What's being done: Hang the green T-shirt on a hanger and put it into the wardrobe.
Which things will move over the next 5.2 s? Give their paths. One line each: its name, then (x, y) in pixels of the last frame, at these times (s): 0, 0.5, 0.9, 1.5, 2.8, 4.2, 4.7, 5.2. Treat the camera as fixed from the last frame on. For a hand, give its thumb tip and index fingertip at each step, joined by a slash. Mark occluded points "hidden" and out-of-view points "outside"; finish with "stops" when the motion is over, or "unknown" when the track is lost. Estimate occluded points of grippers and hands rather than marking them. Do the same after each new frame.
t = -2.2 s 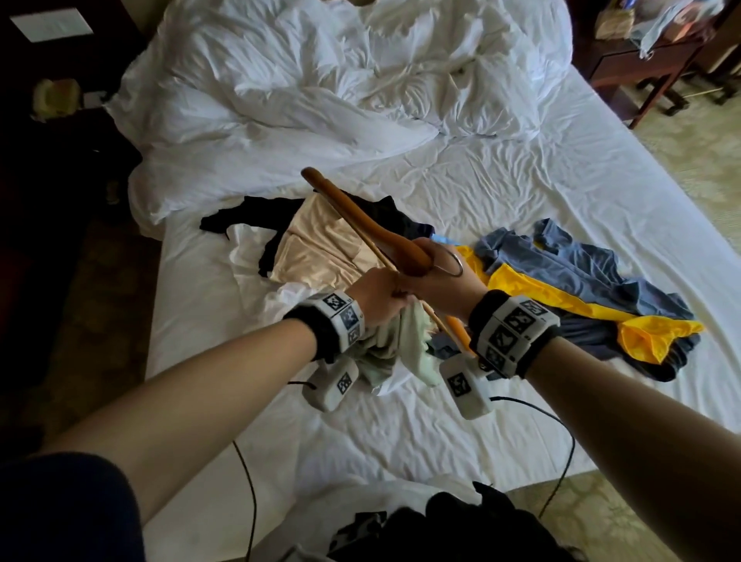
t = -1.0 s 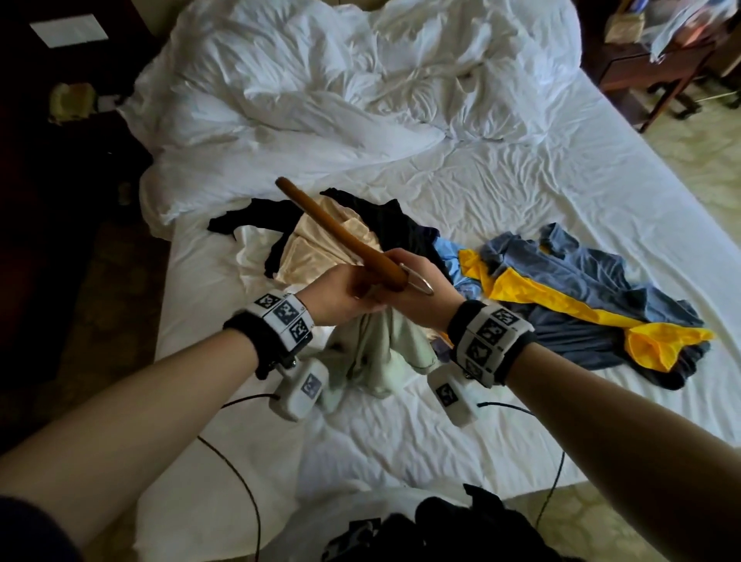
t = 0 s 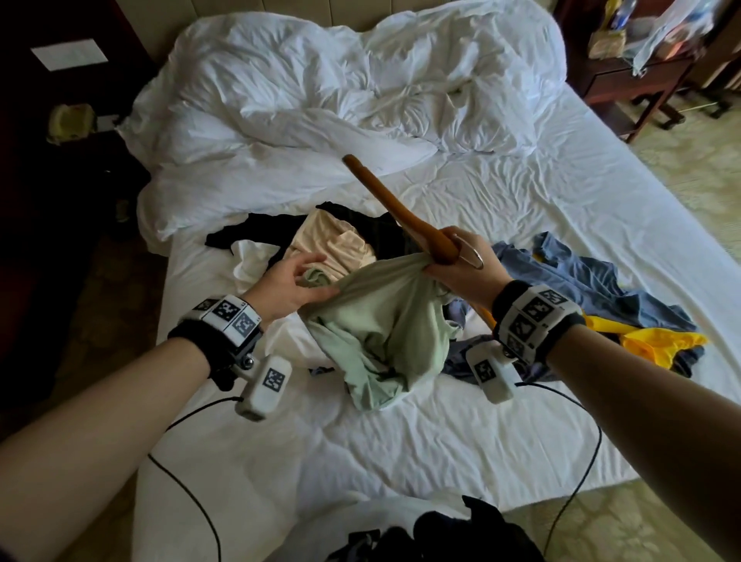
green T-shirt: (382, 328) (380, 326) (370, 269) (381, 267) (355, 292) (372, 328) (361, 325) (360, 302)
slim wooden hanger: (441, 246) (456, 254) (485, 168) (448, 147) (411, 241) (422, 268) (429, 270) (466, 188)
left hand: (339, 292)/(329, 260) (290, 277)/(303, 280) (250, 198)/(280, 191) (347, 209)/(348, 166) (329, 212)/(336, 215) (347, 265)/(345, 266) (284, 279)/(285, 281) (321, 248)/(308, 254)
right hand: (427, 268)/(428, 249) (441, 269)/(451, 261) (461, 188)/(469, 158) (428, 176)/(432, 158) (375, 263)/(396, 238) (425, 296)/(412, 279) (410, 291)/(418, 277) (441, 201)/(433, 213)

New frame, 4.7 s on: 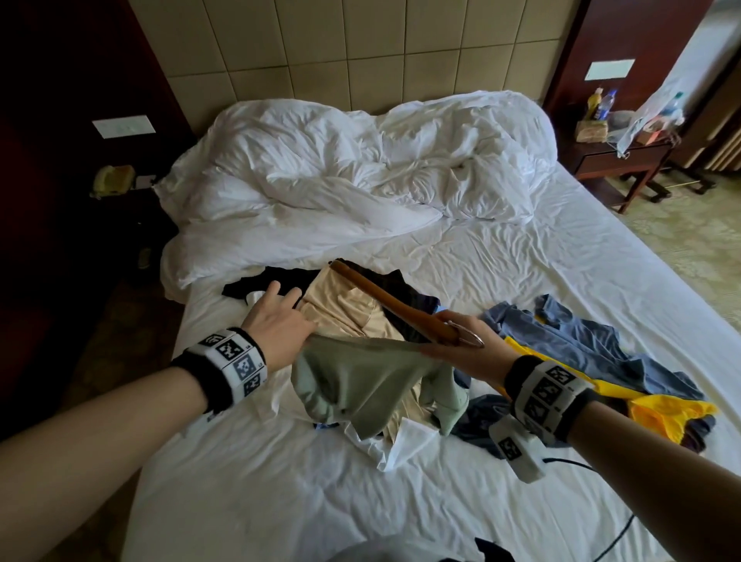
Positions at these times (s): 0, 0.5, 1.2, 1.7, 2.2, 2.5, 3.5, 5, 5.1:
green T-shirt: (373, 378) (373, 356) (387, 349) (385, 352) (417, 338) (414, 331) (366, 250) (336, 264) (342, 253)
slim wooden hanger: (438, 329) (470, 261) (444, 259) (448, 297) (463, 228) (453, 199) (367, 15) outside outside
left hand: (305, 332)/(304, 333) (341, 305)/(328, 310) (320, 276)/(313, 277) (280, 280)/(263, 283) (334, 270)/(339, 253) (365, 253)/(367, 215) (341, 56)/(317, 83) (276, 45)/(249, 80) (263, 43)/(240, 72)
right hand: (420, 347)/(427, 335) (449, 271)/(442, 281) (422, 270)/(429, 291) (447, 272)/(448, 314) (437, 207)/(439, 244) (422, 173)/(422, 209) (396, 86)/(403, 63) (498, 187)/(509, 173) (515, 210)/(520, 201)

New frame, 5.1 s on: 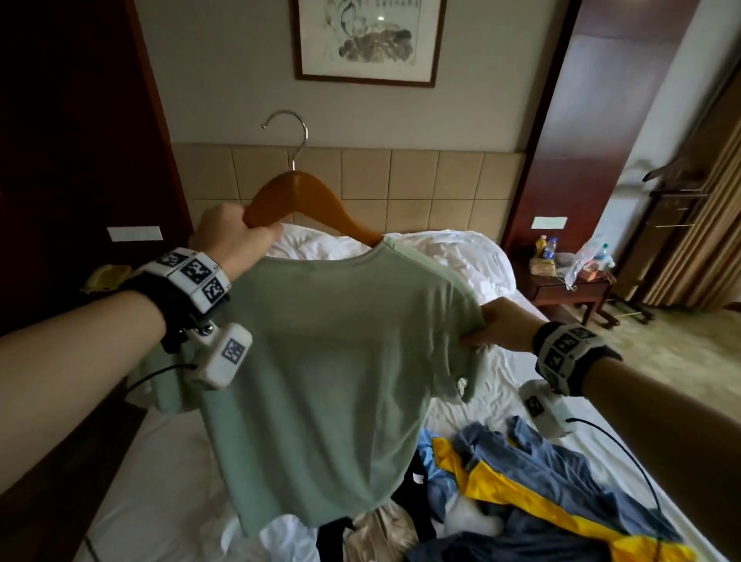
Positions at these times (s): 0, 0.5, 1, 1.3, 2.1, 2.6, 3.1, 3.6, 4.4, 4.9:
green T-shirt: (324, 377) (328, 371) (341, 392) (365, 387) (353, 395) (271, 435) outside hidden hidden hidden
slim wooden hanger: (294, 191) (299, 196) (343, 223) (374, 215) (376, 229) (203, 268) outside hidden hidden hidden
left hand: (285, 224)/(264, 241) (290, 229)/(269, 244) (331, 261)/(317, 254) (249, 317)/(248, 288) (181, 365)/(188, 360) (202, 295)/(176, 261) outside unknown
right hand: (469, 346)/(472, 340) (479, 366)/(473, 339) (353, 254)/(359, 237) (376, 247)/(376, 225) (380, 260)/(380, 241) (216, 301)/(211, 273) outside unknown

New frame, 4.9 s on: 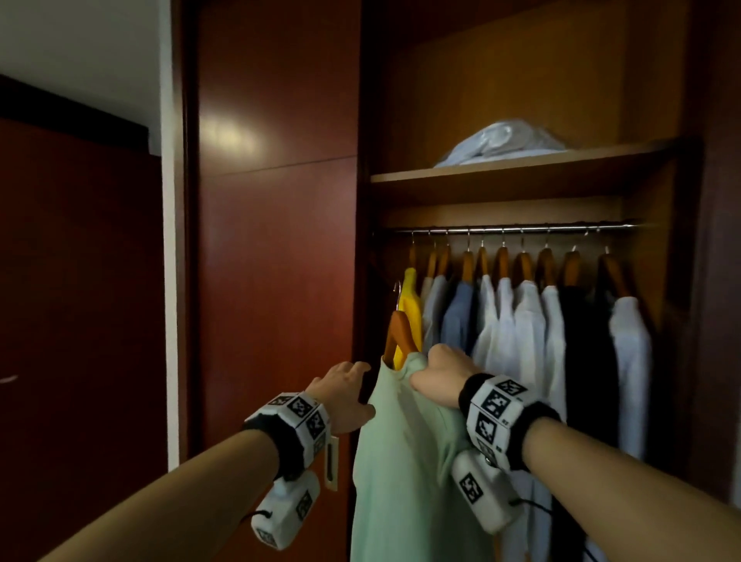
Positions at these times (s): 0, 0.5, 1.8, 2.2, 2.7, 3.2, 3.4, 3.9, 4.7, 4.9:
green T-shirt: (411, 475) (416, 403) (414, 349) stops
slim wooden hanger: (399, 327) (394, 273) (392, 256) stops
red-brown sliding wardrobe door: (276, 290) (276, 290) (276, 290) (302, 336) (305, 356) (328, 364) (345, 363) (394, 370) (473, 384) (480, 388)
left hand: (372, 404)/(371, 359) (377, 318)/(388, 294) (370, 345)/(359, 342) (368, 391)/(358, 384) (373, 388)/(357, 384) (389, 393)/(371, 390) (408, 397)/(390, 394) (468, 413)/(447, 408) (575, 442)/(555, 440) (593, 445)/(572, 445)
right hand: (417, 372)/(424, 380) (390, 291)/(402, 289) (364, 391)/(382, 398) (334, 429)/(358, 419) (329, 426)/(358, 422) (351, 437)/(372, 429) (365, 442)/(386, 432) (418, 460)/(433, 446) (519, 496)/(524, 476) (536, 503)/(537, 486)

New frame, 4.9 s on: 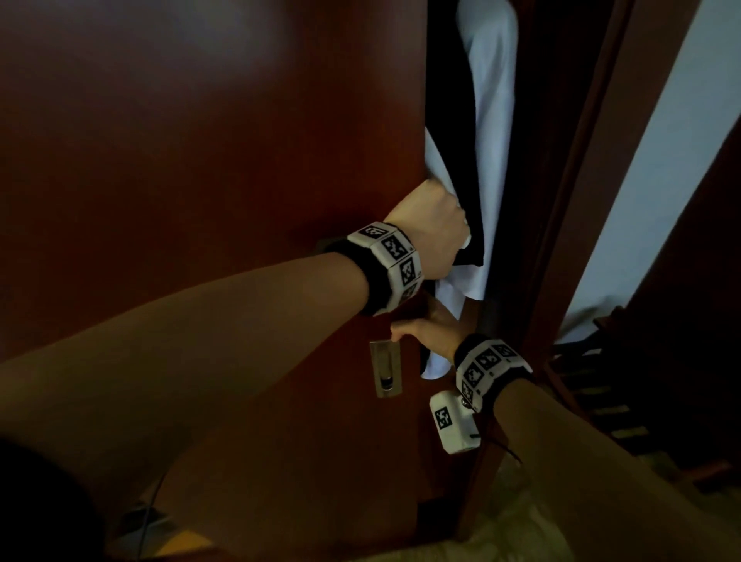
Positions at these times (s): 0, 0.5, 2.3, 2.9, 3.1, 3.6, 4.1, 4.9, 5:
red-brown sliding wardrobe door: (255, 232) (149, 268) outside outside outside hidden hidden hidden hidden
left hand: (453, 243)/(429, 254) (372, 322)/(390, 301) outside/(13, 267) (23, 355)/(15, 260) outside/(20, 270) outside outside outside outside
right hand: (392, 333)/(388, 312) (392, 369)/(415, 385) (128, 451)/(106, 452) (107, 463)/(111, 434) (75, 453)/(100, 436) outside outside outside outside

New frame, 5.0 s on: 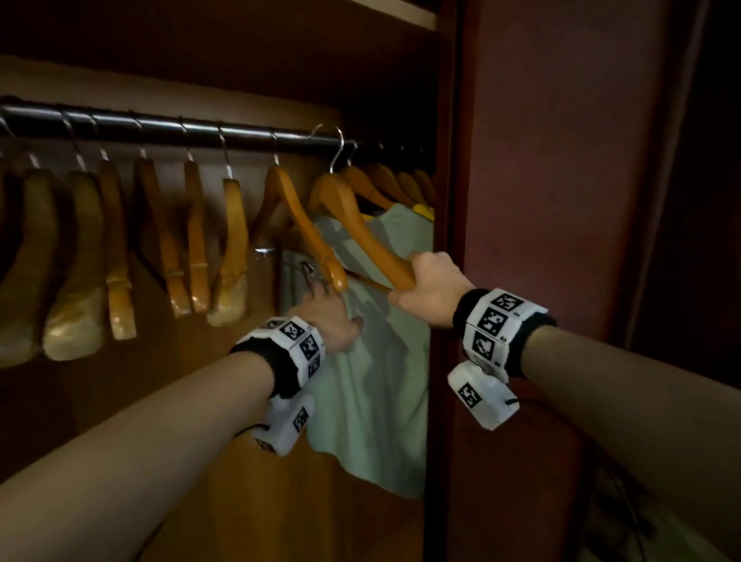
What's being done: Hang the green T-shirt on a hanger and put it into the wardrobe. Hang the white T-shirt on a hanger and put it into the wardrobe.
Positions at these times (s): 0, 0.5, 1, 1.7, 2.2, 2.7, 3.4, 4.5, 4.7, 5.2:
broad-ended wooden hanger: (333, 195) (483, 304) outside hidden hidden hidden hidden outside outside outside
left hand: (363, 317)/(330, 275) (449, 324)/(410, 291) outside unknown
right hand: (388, 297)/(407, 292) (641, 508)/(647, 476) unknown

